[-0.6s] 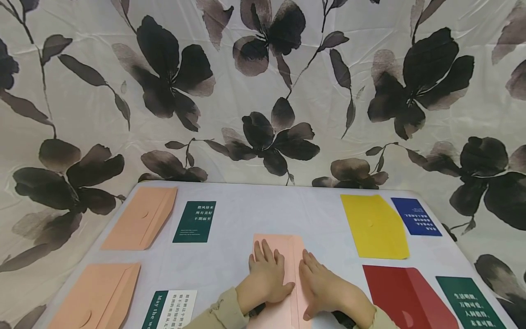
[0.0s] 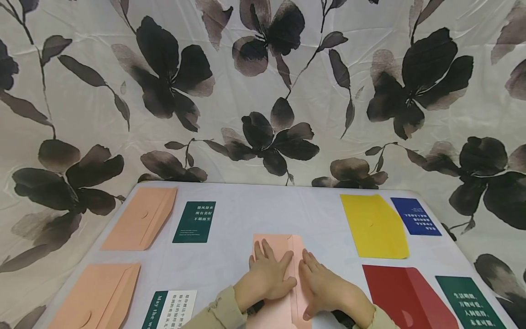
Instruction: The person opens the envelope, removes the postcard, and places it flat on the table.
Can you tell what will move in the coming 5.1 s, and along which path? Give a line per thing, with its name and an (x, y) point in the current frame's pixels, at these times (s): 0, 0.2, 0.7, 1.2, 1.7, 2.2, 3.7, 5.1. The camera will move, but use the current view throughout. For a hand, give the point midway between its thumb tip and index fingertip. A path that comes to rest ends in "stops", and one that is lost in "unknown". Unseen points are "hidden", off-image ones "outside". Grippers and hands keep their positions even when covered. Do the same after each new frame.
dark green postcard: hidden hidden hidden hidden (291, 269) (297, 276) (300, 284) (302, 290)
left hand: (285, 262) (285, 263) (283, 266) (285, 267) (284, 270) (285, 271) (284, 277) (278, 281)
right hand: (293, 287) (293, 286) (284, 286) (282, 286) (283, 283) (292, 286) (293, 288) (288, 294)

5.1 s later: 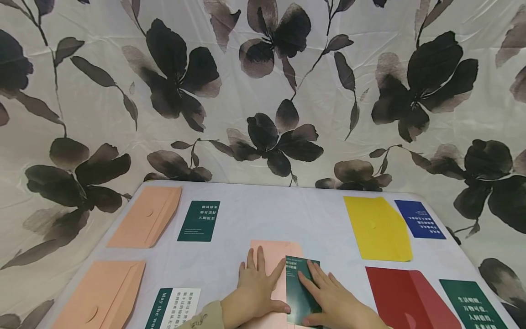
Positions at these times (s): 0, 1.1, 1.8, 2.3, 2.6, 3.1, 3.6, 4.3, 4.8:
pink envelope: (275, 288) (275, 288) (272, 289) (264, 290) (263, 291) (261, 291) (259, 290) (257, 286) (256, 279)
dark green postcard: (305, 291) (321, 295) (326, 298) (329, 301) (329, 301) (329, 301) (329, 301) (328, 294) (327, 284)
left hand: (281, 281) (295, 292) (287, 296) (278, 301) (273, 301) (266, 314) (262, 309) (257, 299) (255, 289)
right hand: (291, 295) (308, 288) (316, 286) (319, 290) (317, 296) (307, 316) (314, 314) (317, 306) (315, 296)

